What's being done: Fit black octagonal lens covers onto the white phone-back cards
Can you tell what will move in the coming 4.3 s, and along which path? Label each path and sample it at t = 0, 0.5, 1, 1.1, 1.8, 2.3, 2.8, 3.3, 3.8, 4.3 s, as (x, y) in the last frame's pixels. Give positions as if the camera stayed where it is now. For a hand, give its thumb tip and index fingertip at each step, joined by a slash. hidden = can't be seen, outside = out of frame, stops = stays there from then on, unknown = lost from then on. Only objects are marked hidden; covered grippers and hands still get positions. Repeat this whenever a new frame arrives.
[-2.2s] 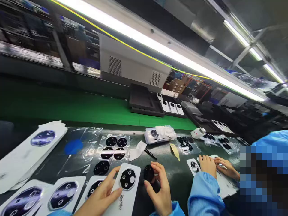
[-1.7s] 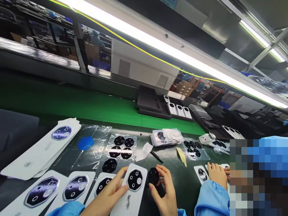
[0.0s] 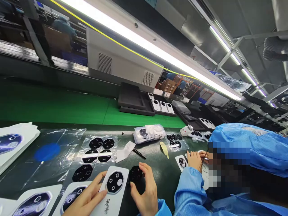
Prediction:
white phone-back card: (110, 194) (109, 197) (107, 200) (107, 199) (108, 193) (107, 193) (108, 193) (109, 193) (105, 195) (104, 194)
black octagonal lens cover: (136, 175) (135, 176) (135, 174) (130, 177) (114, 179) (114, 178) (115, 177) (115, 178) (113, 177) (112, 176)
left hand: (109, 182)/(111, 168) (111, 181)/(111, 169) (111, 179)/(112, 169) (111, 180)/(112, 170) (107, 179)/(112, 166) (107, 178)/(112, 167) (105, 178)/(112, 167) (105, 177)/(111, 166) (105, 175)/(112, 164) (103, 172)/(111, 164)
right hand: (138, 183)/(139, 167) (138, 182)/(138, 167) (136, 181)/(137, 166) (133, 184)/(133, 168) (118, 186)/(114, 170) (119, 185)/(114, 169) (120, 186)/(114, 170) (120, 187)/(114, 170) (118, 186)/(112, 170) (118, 183)/(111, 168)

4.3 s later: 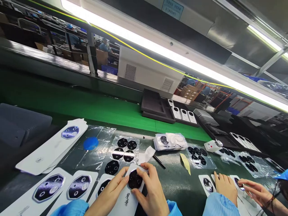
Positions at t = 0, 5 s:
white phone-back card: (128, 194) (100, 190)
black octagonal lens cover: (135, 179) (111, 169)
left hand: (129, 173)/(134, 167) (100, 167)/(107, 155)
right hand: (139, 188)/(135, 171) (107, 184)/(108, 163)

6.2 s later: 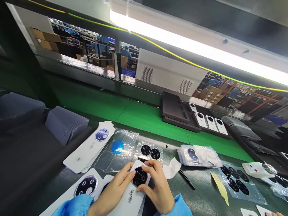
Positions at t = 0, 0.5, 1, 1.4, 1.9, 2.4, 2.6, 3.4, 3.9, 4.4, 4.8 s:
white phone-back card: (132, 194) (132, 192) (132, 192) (132, 192) (131, 193) (131, 191) (130, 192) (129, 196) (130, 197) (128, 202) (127, 206)
black octagonal lens cover: (140, 176) (140, 176) (141, 175) (140, 175) (139, 175) (139, 173) (139, 174) (137, 177) (138, 177) (135, 185) (133, 189)
left hand: (138, 168)/(140, 166) (138, 169)/(141, 164) (137, 172)/(140, 161) (137, 172)/(140, 163) (139, 171)/(139, 162) (139, 168)/(142, 162) (142, 175)/(143, 164) (144, 183)/(143, 165) (141, 184)/(137, 159) (139, 168)/(136, 175) (141, 172)/(134, 180)
right hand: (135, 187)/(140, 169) (135, 185)/(140, 169) (137, 184)/(141, 168) (136, 184)/(140, 167) (137, 183)/(139, 166) (152, 165)/(143, 169) (152, 167)/(145, 174) (151, 169)/(145, 175) (144, 177)/(142, 176) (142, 175)/(140, 181) (139, 176)/(141, 182)

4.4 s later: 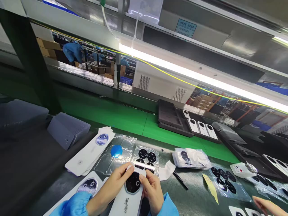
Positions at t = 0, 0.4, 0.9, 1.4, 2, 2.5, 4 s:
white phone-back card: (128, 198) (127, 201) (128, 203) (127, 204) (127, 200) (131, 196) (134, 200)
black octagonal lens cover: (133, 182) (132, 186) (133, 187) (132, 187) (133, 181) (138, 175) (139, 178)
left hand: (138, 166)/(134, 174) (139, 169)/(132, 178) (141, 172)/(133, 180) (139, 171)/(132, 178) (137, 166)/(134, 173) (139, 174)/(139, 169) (139, 174)/(133, 174)
right hand: (140, 173)/(137, 180) (137, 174)/(139, 181) (138, 172)/(140, 183) (141, 171)/(138, 184) (140, 172)/(139, 179) (146, 169)/(143, 175) (147, 172)/(140, 171)

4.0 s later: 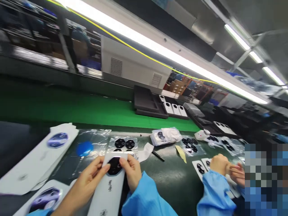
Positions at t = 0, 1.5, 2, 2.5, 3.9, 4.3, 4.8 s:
white phone-back card: (109, 187) (78, 188) hidden hidden hidden hidden hidden
black octagonal lens cover: (114, 166) (95, 174) hidden hidden hidden hidden hidden
white phone-back card: hidden (108, 189) (108, 189) (108, 189) (108, 189) (108, 189) outside
left hand: (112, 163)/(109, 163) (77, 196)/(85, 191) unknown

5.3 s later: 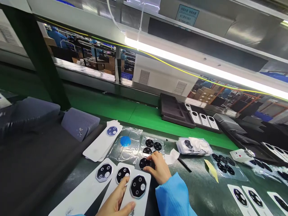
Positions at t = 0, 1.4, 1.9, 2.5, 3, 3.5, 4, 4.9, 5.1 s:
white phone-back card: (135, 199) (127, 201) (139, 193) (145, 184) stops
black octagonal lens cover: (144, 164) (144, 165) (162, 169) stops
left hand: (136, 197)/(134, 176) (127, 202)/(130, 180) (143, 188)/(138, 167) (147, 175)/(140, 159) (147, 174)/(137, 159) (147, 174)/(139, 159) (148, 174)/(140, 159) (147, 175)/(142, 159) (147, 175)/(144, 160)
right hand: (145, 166)/(146, 161) (146, 173)/(143, 160) (164, 175)/(162, 162) (167, 176)/(165, 162) (165, 178)/(163, 163) (165, 177)/(163, 163) (165, 176)/(163, 164) stops

